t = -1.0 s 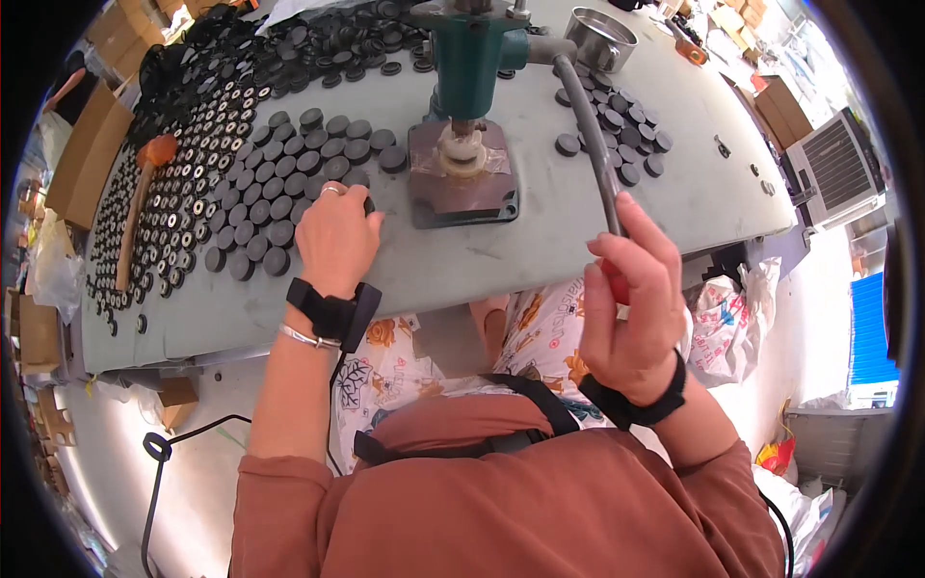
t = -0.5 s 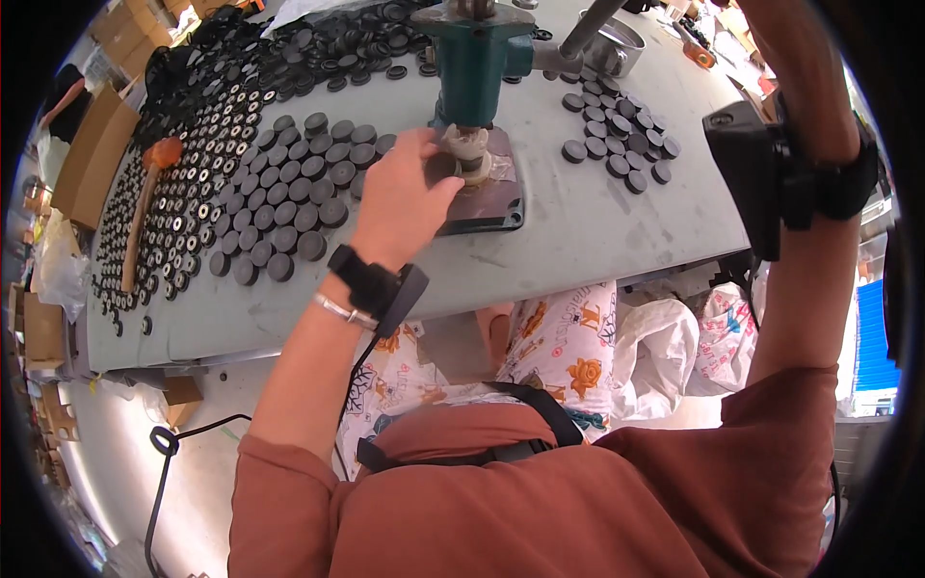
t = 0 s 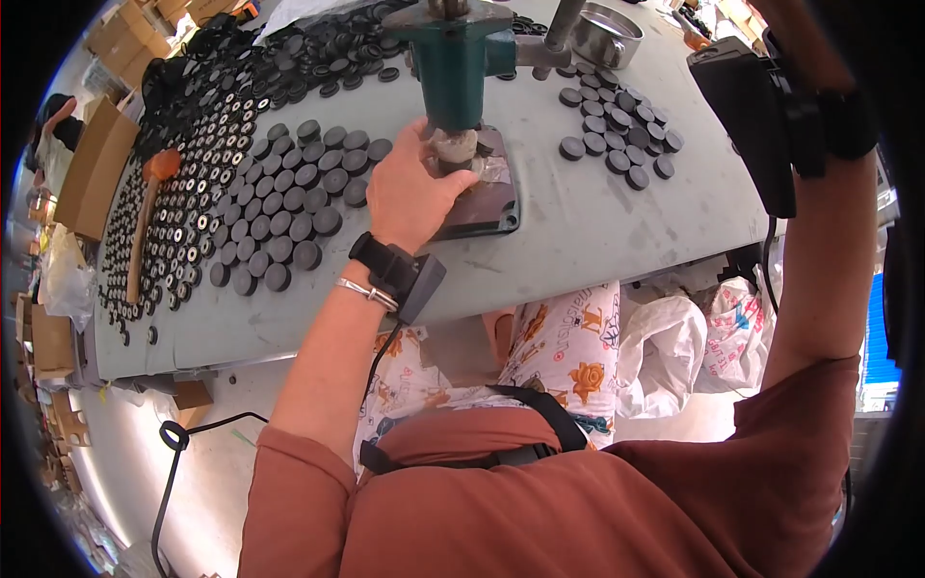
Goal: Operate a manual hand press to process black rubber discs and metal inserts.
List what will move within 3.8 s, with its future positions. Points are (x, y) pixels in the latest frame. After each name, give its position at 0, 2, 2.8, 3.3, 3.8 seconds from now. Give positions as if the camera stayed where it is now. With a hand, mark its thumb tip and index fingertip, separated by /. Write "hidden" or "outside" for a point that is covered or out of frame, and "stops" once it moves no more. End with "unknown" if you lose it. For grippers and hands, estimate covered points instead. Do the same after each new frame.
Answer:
metal press lever with red grip: (568, 17) hidden (552, 33) (546, 39) (587, 7)
black rubber disc: hidden (338, 195) (369, 178) (395, 172) (449, 144)
left hand: (454, 177)/(416, 135) (353, 203)/(334, 183) (409, 179)/(391, 168) (432, 172)/(390, 129) (409, 186)/(356, 138)

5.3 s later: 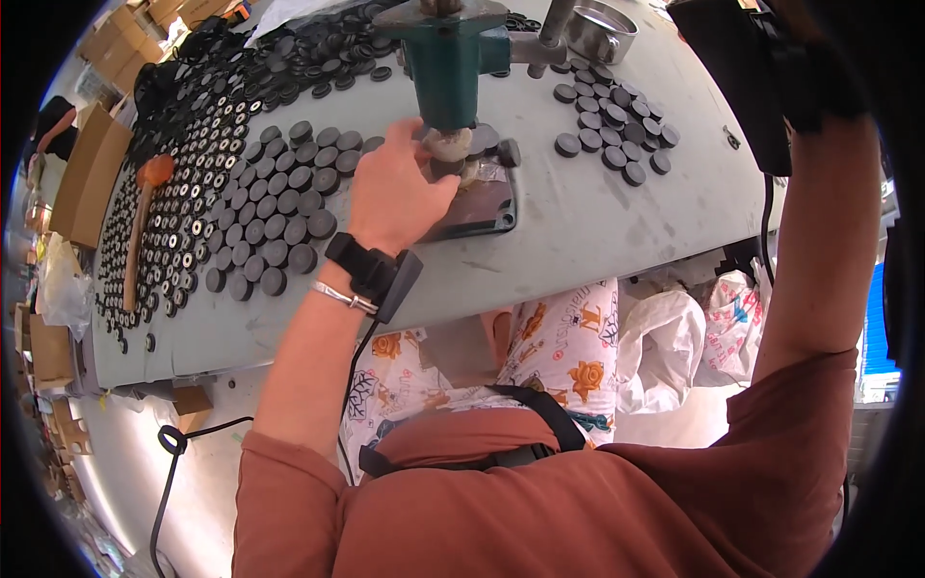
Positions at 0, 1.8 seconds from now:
black rubber disc: (445, 166) (461, 153)
left hand: (450, 178)/(421, 128) (387, 144)/(387, 120)
right hand: outside (773, 42)/(767, 43)

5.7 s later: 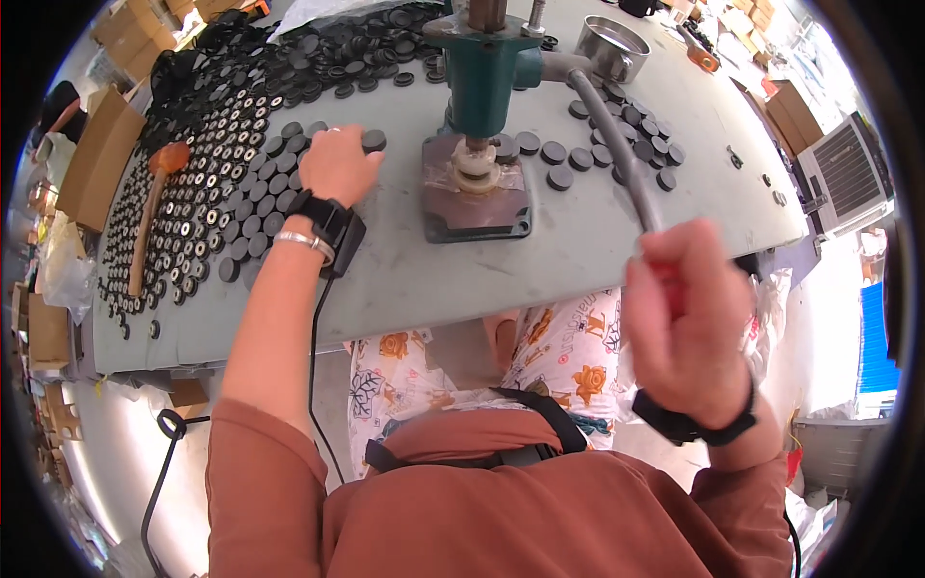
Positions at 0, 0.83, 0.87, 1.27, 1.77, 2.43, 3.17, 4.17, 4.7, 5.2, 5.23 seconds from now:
metal press lever with red grip: (622, 156) (557, 33) (560, 34) (576, 38) (647, 126) (603, 168) (593, 55) (622, 166) (617, 140) (518, 2) outside
black rubber disc: (371, 140) (442, 178) (448, 176) (464, 167) (458, 172) (483, 155) stops
black rubber disc: hidden hidden hidden hidden hidden (347, 176) (444, 177) (470, 173) (470, 173) (473, 168) (476, 168)
left hand: (374, 155)/(354, 134) (459, 192)/(441, 167) (458, 190)/(437, 167) (489, 177)/(444, 161) (466, 186)/(436, 153) (369, 183)/(346, 162) (449, 194)/(423, 147) (461, 190)/(414, 139) (450, 204)/(411, 150) (472, 201)/(448, 155) (473, 203)/(450, 157)
right hand: (642, 262)/(652, 247) (790, 68)/(788, 72) (776, 58)/(775, 62) (788, 80)/(785, 88) (698, 134)/(690, 154) (600, 283)/(616, 253) (745, 93)/(744, 117) (628, 258)/(639, 252) (621, 240)/(638, 212) unknown

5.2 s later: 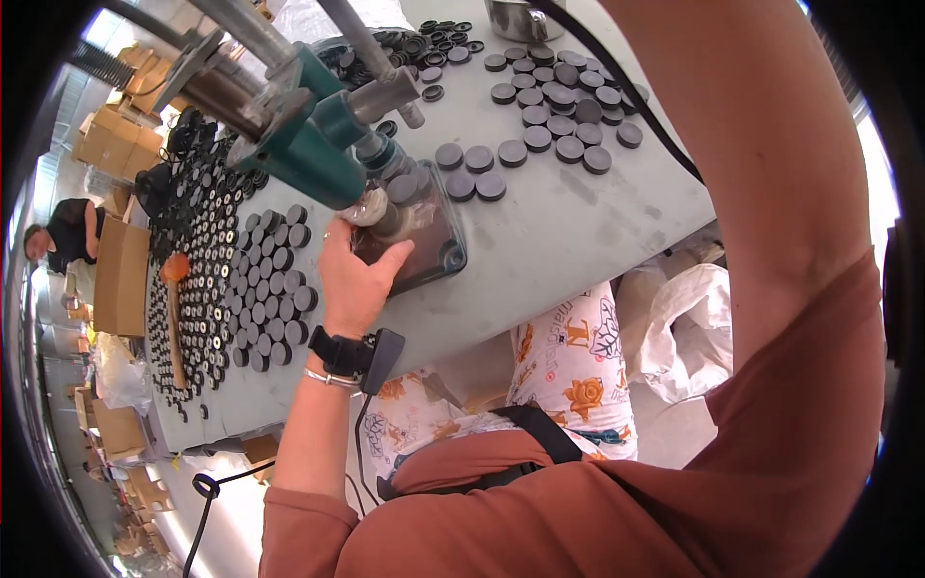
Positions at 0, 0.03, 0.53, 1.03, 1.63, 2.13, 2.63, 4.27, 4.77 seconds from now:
metal press lever with red grip: (354, 33) (353, 28) (356, 36) (356, 36) (356, 36) (356, 36) outside (417, 50) (392, 72)
left hand: (406, 246)/(371, 209) (407, 248)/(373, 210) (383, 298)/(345, 251) (393, 326)/(362, 290) (394, 326)/(364, 289) (399, 320)/(367, 285) (318, 259)/(305, 251) (399, 220)/(371, 190) (400, 221)/(366, 183)

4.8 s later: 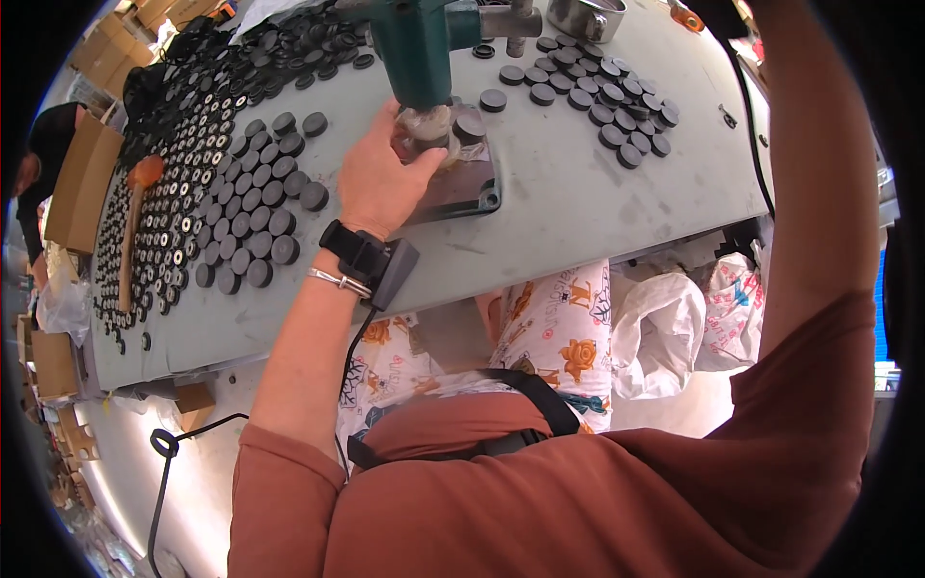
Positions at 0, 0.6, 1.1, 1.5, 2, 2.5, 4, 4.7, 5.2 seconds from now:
metal press lever with red grip: (520, 9) (569, 116) (555, 121) outside outside outside outside outside outside
black rubber disc: (468, 126) (468, 126) (468, 126) (468, 126) (468, 126) (468, 126) (468, 126) (473, 127) (512, 123)
black rubber disc: (429, 143) (434, 148) (434, 148) (440, 141) (391, 178) (390, 209) (442, 218) (444, 238) (481, 216)
left hand: (439, 152)/(413, 107) (422, 174)/(375, 119) (420, 182)/(373, 126) (449, 163)/(415, 125) (390, 173)/(393, 169) (362, 220)/(402, 178) (446, 233)/(442, 190) (456, 251)/(452, 224) (489, 227)/(485, 200)
right hand: outside (618, 240)/(592, 207) (556, 260)/(573, 256) unknown

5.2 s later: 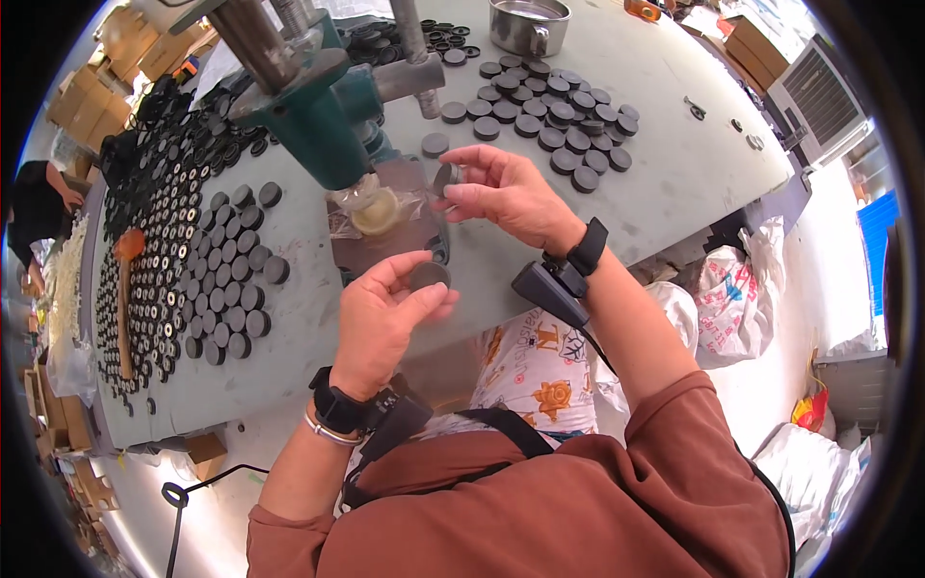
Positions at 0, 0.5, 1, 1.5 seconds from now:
black rubber disc: (442, 179) (485, 164) (536, 186) hidden
black rubber disc: (428, 277) (456, 262) (486, 196) hidden
left hand: (437, 287)/(433, 257) (465, 270)/(456, 243) (492, 207)/(473, 181) (485, 169)/(441, 140)
right hand: (449, 193)/(445, 170) (507, 149)/(478, 175) (519, 194)/(544, 179) (509, 207)/(509, 146)

